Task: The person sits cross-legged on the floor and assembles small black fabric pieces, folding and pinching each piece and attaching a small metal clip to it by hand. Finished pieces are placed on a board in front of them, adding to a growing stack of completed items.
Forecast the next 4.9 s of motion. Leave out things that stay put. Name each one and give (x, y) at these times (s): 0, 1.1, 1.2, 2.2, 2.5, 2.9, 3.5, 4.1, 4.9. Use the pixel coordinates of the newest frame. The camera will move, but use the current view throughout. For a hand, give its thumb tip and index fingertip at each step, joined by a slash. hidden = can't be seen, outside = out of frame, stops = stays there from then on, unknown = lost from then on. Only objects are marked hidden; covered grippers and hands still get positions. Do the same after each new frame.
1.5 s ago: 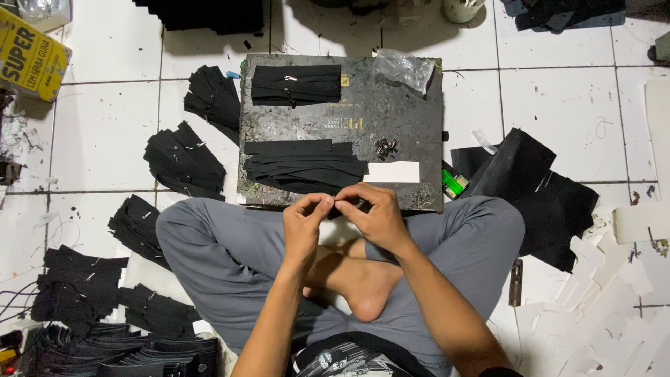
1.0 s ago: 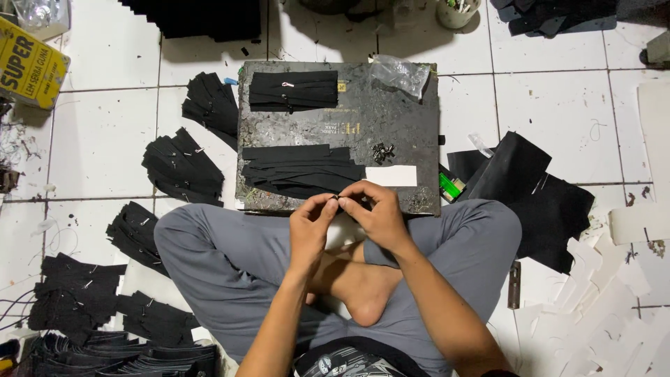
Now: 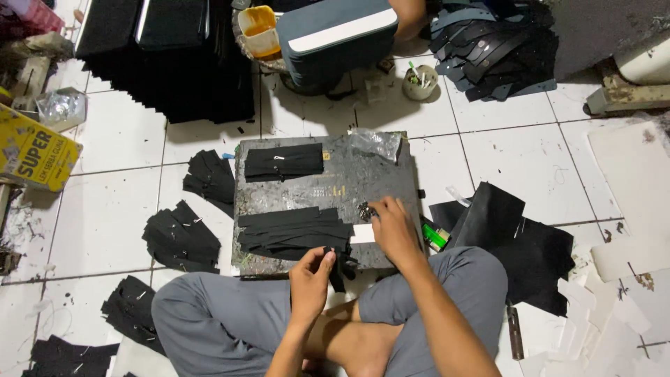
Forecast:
small metal zipper slider: hidden (371, 224) (367, 228) (353, 240) (352, 242) (350, 242) (347, 251) (339, 264) (337, 260)
left hand: (332, 257)/(333, 254) (328, 259)/(330, 256) (329, 257)/(328, 254) (327, 266)/(328, 261) (326, 266)/(327, 261) (324, 265)/(326, 260) (331, 264)/(329, 260) (339, 272)/(337, 270) (336, 266)/(337, 264)
right hand: (375, 220)/(370, 205) (375, 221)/(371, 212) (370, 225)/(366, 215) (357, 244)/(353, 229) (357, 243)/(348, 231) (355, 242)/(347, 236) (351, 249)/(342, 247) (350, 264)/(343, 267) (342, 264)/(339, 257)

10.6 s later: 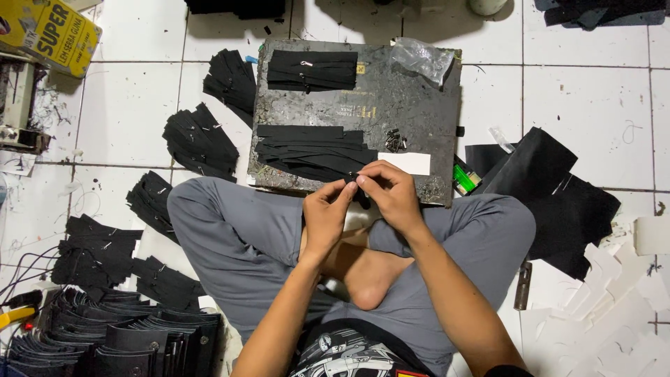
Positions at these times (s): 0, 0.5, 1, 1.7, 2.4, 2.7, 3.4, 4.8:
black fabric zipper strip: (358, 193) (355, 192) (354, 195) (353, 203) (352, 193) (346, 184) (344, 184) (333, 181)
left hand: (356, 186)/(356, 183) (354, 187)/(356, 185) (353, 189)/(353, 190) (349, 189)/(349, 185) (341, 181)/(342, 179) (336, 176)/(338, 175) (339, 179)/(336, 176) (300, 171)/(302, 172)
right hand: (360, 178)/(358, 177) (355, 180)/(353, 177) (353, 182)/(353, 179) (357, 182)/(354, 179) (356, 187)/(355, 183) (350, 189)/(352, 185) (351, 190)/(350, 184) (361, 194)/(361, 196)

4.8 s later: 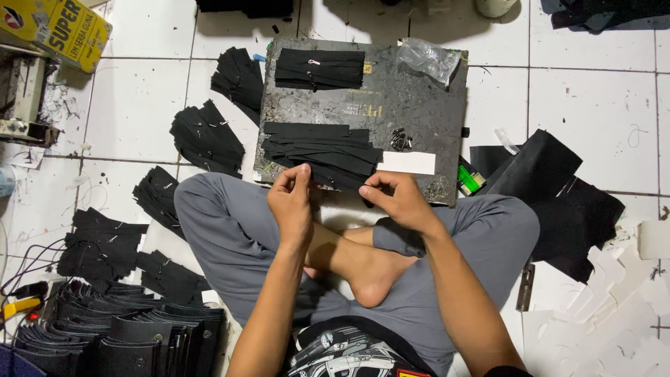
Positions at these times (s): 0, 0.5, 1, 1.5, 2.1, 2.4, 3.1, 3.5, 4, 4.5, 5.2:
black fabric zipper strip: (337, 180) (337, 184) (342, 183) (340, 182) (336, 179) (331, 175) (324, 149) (318, 62) (316, 61) (319, 66) (331, 60)
small metal zipper slider: hidden (351, 186) (350, 186) (348, 185) (339, 181) (331, 175) (320, 147) (312, 64) (310, 65) (311, 69) (321, 58)
left hand: (304, 169)/(306, 170) (310, 173)/(312, 174) (325, 173)/(325, 172) (321, 176)/(322, 175) (318, 179)/(321, 184) (304, 175)/(311, 184) (282, 143)/(279, 144) (276, 70)/(267, 63) (285, 84)/(275, 60) (303, 95)/(295, 46) (265, 74)/(253, 55)
right hand: (365, 193)/(365, 196) (366, 206)/(363, 198) (359, 196)/(357, 193) (368, 194)/(357, 173) (372, 194)/(363, 168) (382, 184)/(377, 157) (377, 151)/(378, 134) (370, 66)/(372, 51) (364, 84)/(359, 65) (345, 97)/(341, 50) (396, 121)/(391, 102)

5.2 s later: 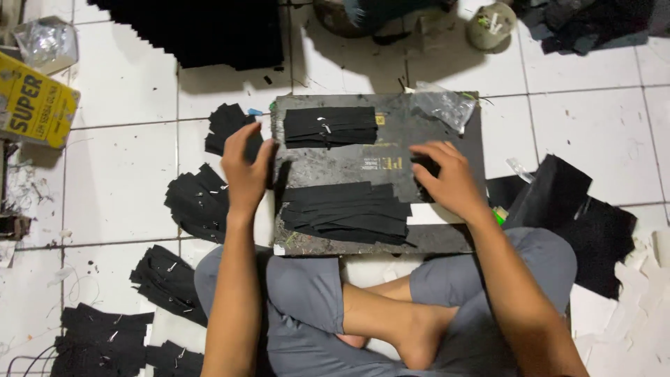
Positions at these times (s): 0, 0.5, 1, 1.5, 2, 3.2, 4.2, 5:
black fabric zipper strip: hidden hidden (418, 238) (423, 240) (435, 248) (396, 260) (406, 247) (391, 247)
small metal zipper slider: hidden (433, 189) (449, 186) (452, 185) (451, 186) hidden hidden (418, 221)
left hand: (274, 141)/(260, 123) (383, 231)/(387, 220) (419, 236)/(423, 234) (423, 243)/(426, 228) (434, 227)/(437, 221) (396, 226)/(395, 225) (395, 231)/(397, 228) (390, 233)/(391, 232)
right hand: (416, 169)/(409, 151) (437, 193)/(434, 188) (457, 186)/(454, 178) (464, 185)/(453, 172) (460, 187)/(452, 175) (401, 232)/(395, 224) (416, 236)/(414, 234) (425, 223)/(414, 210)

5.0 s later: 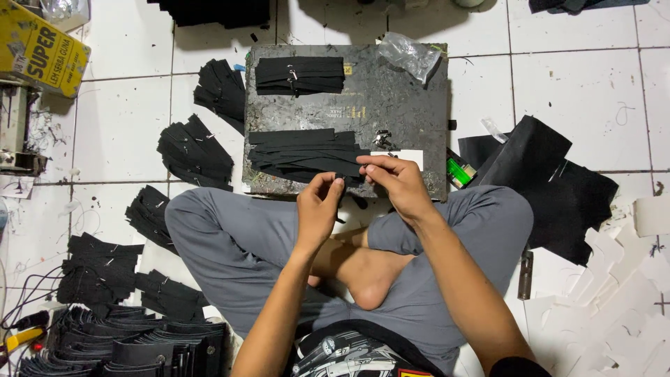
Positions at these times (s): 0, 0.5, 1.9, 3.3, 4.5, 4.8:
small metal zipper slider: (363, 169) (363, 169) (355, 182) (348, 180) stops
right hand: (368, 170)/(361, 159) (366, 169)/(364, 158) (359, 185)/(358, 175) (354, 182)/(350, 176) (357, 185)/(353, 179) (350, 188)/(351, 184)

